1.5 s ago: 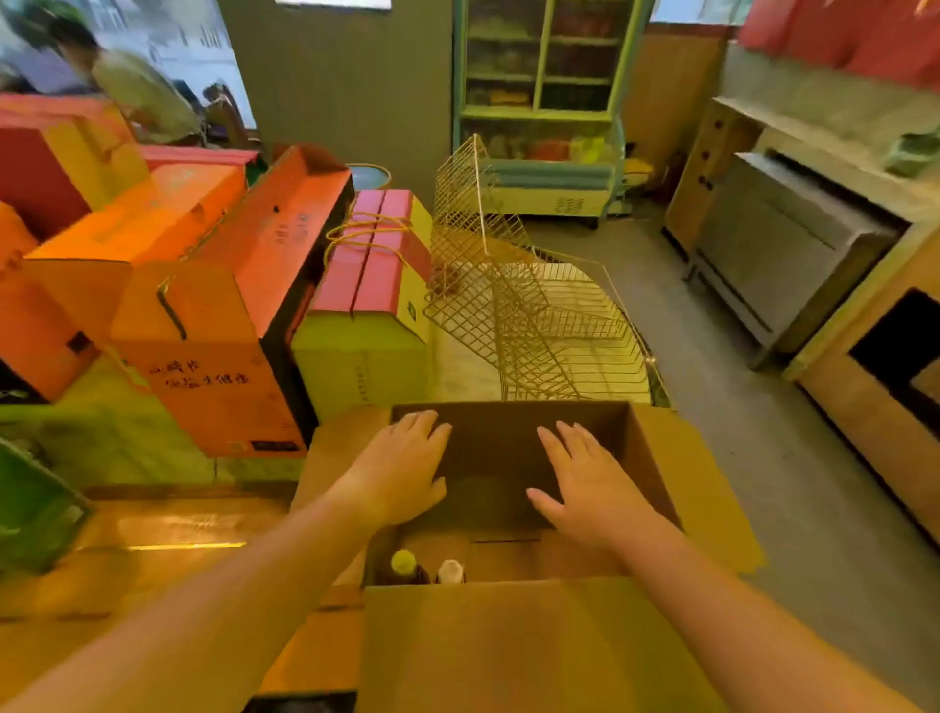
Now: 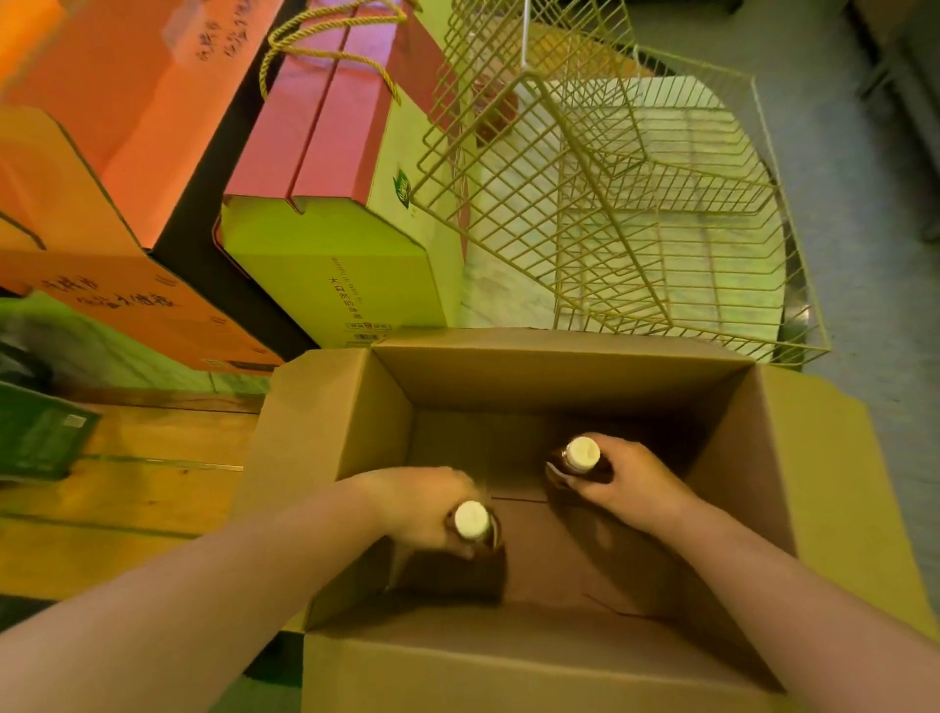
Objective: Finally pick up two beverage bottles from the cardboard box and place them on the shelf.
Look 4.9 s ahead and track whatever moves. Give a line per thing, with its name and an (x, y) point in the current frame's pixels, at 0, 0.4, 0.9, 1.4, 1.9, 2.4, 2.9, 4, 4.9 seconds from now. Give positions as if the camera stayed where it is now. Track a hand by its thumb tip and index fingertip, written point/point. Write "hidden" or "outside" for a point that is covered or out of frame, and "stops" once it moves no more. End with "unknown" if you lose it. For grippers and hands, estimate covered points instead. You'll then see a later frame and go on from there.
Nescafe coffee bottle: (472, 529) (494, 454) (485, 426) outside hidden hidden hidden hidden hidden
Nescafe coffee bottle: (579, 463) (572, 464) (606, 438) (393, 321) hidden hidden hidden hidden hidden
left hand: (472, 557)/(484, 527) (508, 476)/(498, 429) (510, 465)/(490, 400) (214, 399)/(47, 298) unknown
right hand: (567, 488)/(563, 445) (554, 497)/(559, 451) (576, 475)/(585, 423) (421, 379)/(407, 248) unknown

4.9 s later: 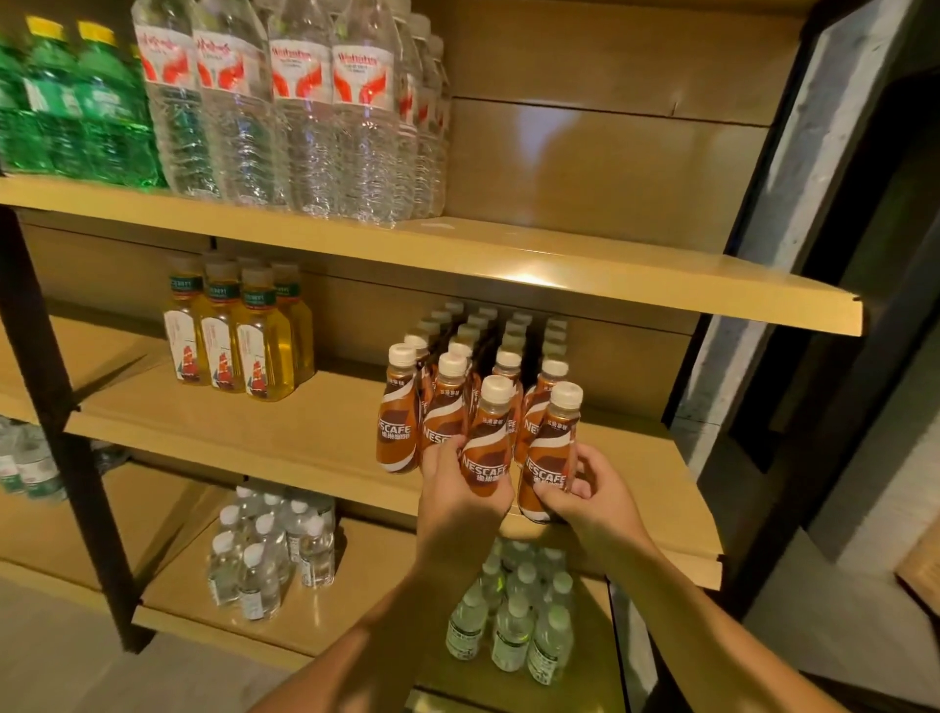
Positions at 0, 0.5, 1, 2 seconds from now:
left hand: (510, 473)/(472, 434) (510, 495)/(474, 443) (520, 487)/(475, 450) (508, 487)/(472, 431)
right hand: (531, 492)/(551, 451) (534, 490)/(558, 458) (532, 482)/(549, 449) (544, 490)/(585, 427)

